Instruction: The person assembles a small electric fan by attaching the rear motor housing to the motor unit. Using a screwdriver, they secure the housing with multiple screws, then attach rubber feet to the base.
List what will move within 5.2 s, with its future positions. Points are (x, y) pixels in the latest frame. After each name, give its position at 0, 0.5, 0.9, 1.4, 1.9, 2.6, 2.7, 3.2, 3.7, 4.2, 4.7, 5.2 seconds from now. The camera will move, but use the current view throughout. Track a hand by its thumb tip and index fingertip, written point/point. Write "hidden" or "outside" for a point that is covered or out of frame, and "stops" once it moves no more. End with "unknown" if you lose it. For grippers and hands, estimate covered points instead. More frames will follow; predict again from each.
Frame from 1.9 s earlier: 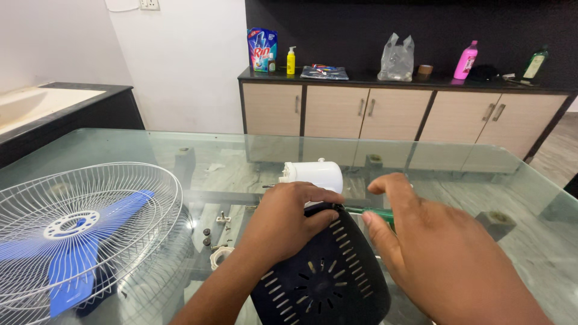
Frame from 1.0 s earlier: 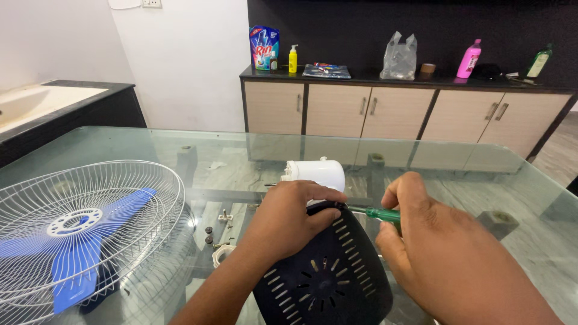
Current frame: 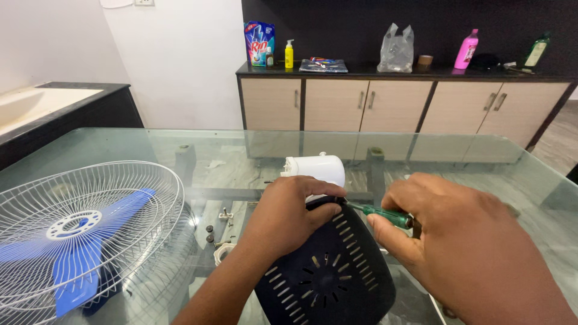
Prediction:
green screwdriver: (385, 215) (378, 208) (380, 210) (389, 212) (385, 215) (386, 212) (387, 213) (381, 207) stops
right hand: (372, 218)/(394, 209) (387, 228)/(403, 209) (371, 217)/(390, 209) (370, 213)/(383, 212) (377, 225)/(393, 216) (370, 217)/(387, 217) (371, 219)/(389, 222) (373, 217)/(384, 202) (366, 223)/(379, 211) (370, 220)/(380, 205) (366, 212)/(388, 216) (369, 222)/(381, 210)

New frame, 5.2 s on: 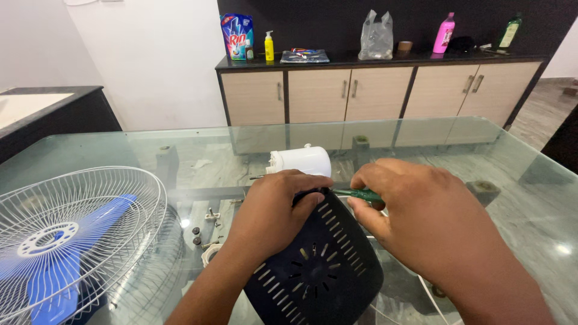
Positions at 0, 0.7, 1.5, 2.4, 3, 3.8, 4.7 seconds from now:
green screwdriver: (361, 194) (361, 196) (357, 199) (352, 197) (362, 198) hidden (334, 192)
right hand: (352, 208)/(364, 195) (353, 213)/(359, 196) (356, 216)/(358, 200) (348, 210)/(357, 198) (341, 197)/(356, 186) (336, 192)/(354, 197) (337, 199)/(346, 196)

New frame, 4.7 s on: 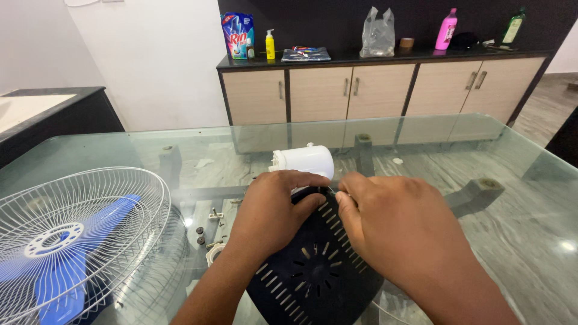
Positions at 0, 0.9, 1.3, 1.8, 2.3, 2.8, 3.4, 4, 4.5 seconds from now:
green screwdriver: (335, 190) (338, 196) (356, 202) (367, 202) (357, 193) (352, 198) (344, 197) (336, 196) (330, 196)
left hand: (322, 199)/(325, 182) (320, 202)/(324, 184) (320, 198)/(332, 186) (322, 199)/(329, 186) (321, 200)/(325, 183) (316, 202)/(324, 183) (312, 200)/(319, 179) (315, 200)/(306, 179) (316, 203)/(309, 182)
right hand: (339, 197)/(348, 194) (342, 208)/(360, 205) (345, 206)/(356, 196) (364, 216)/(373, 209) (349, 207)/(352, 191) (341, 204)/(348, 197) (339, 192)/(351, 205) (338, 208)/(344, 194) (338, 204)/(347, 201)

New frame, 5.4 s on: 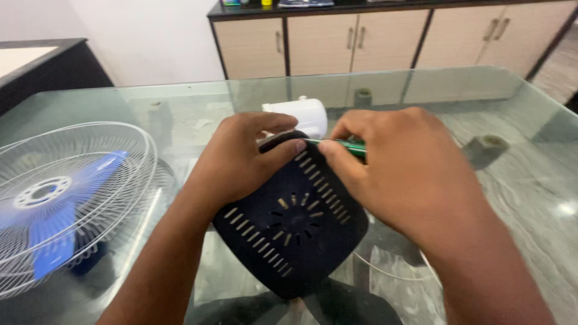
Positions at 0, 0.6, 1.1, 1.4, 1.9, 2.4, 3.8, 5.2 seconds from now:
green screwdriver: (349, 147) (286, 198) (259, 295) (272, 307) (257, 303) (265, 299) (220, 279) (205, 277)
white fan base with black vented bottom: (293, 217) (324, 189) stops
left hand: (301, 145)/(291, 120) (190, 165)/(191, 158) (196, 182)/(203, 175) (204, 189)/(208, 185) (215, 192)/(216, 186) (216, 190)/(217, 187) (196, 182)/(185, 159) (179, 177)/(179, 184)
right hand: (322, 145)/(337, 142) (263, 212)/(270, 190) (232, 307)/(233, 298) (245, 320)/(251, 304) (229, 317)/(231, 299) (238, 314)/(242, 305) (240, 316)/(216, 291) (219, 317)/(203, 292)

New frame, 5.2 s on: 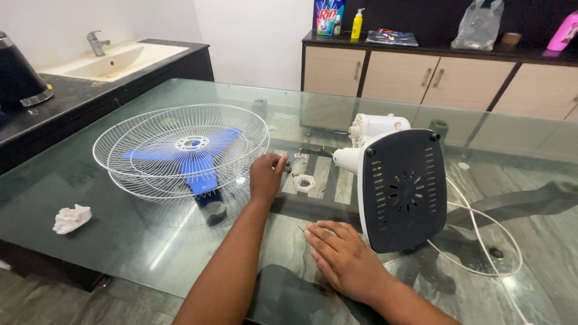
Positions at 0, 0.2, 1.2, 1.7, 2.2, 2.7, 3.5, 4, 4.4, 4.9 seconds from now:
green screwdriver: (303, 229) (303, 229) (324, 250) stops
left hand: (286, 157)/(282, 163) (286, 156)/(280, 166) (285, 178)/(296, 164) (287, 175)/(295, 172) (287, 174)/(291, 172) (281, 168)/(285, 163) (278, 164)/(281, 158) (282, 170)/(286, 166) (287, 172)/(289, 172) (341, 192)/(349, 193)
right hand: (316, 255)/(308, 234) (316, 256)/(309, 234) (352, 227)/(351, 213) (356, 222)/(355, 210) (359, 221)/(357, 209) (363, 218)/(361, 206) (367, 216)/(363, 207) (364, 217)/(362, 208) (362, 221)/(359, 210) (354, 219)/(357, 208)

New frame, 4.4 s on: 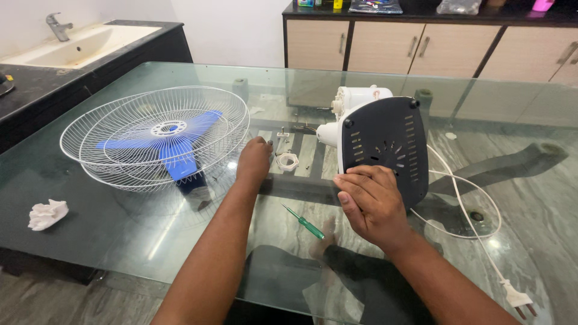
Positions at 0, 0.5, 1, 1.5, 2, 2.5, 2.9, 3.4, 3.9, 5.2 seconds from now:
small black rubber foot: hidden hidden hidden hidden (330, 180) (329, 181) (332, 183) (331, 187) (330, 189) (328, 197)
left hand: (269, 152)/(271, 151) (320, 165)/(327, 165) (327, 179)/(337, 177) (327, 181)/(335, 173) (323, 184)/(330, 172) (323, 183)/(329, 176) (325, 186)/(330, 179) (324, 185)/(330, 186) (323, 183)/(329, 187) (324, 187)/(325, 194)
right hand: (339, 192)/(337, 182) (331, 192)/(333, 179) (339, 187)/(338, 175) (337, 188)/(341, 180) (337, 187)/(342, 182) (336, 188)/(341, 183) (335, 191)/(340, 178) (334, 191)/(338, 181) (333, 192)/(341, 184) (331, 202)/(333, 193)

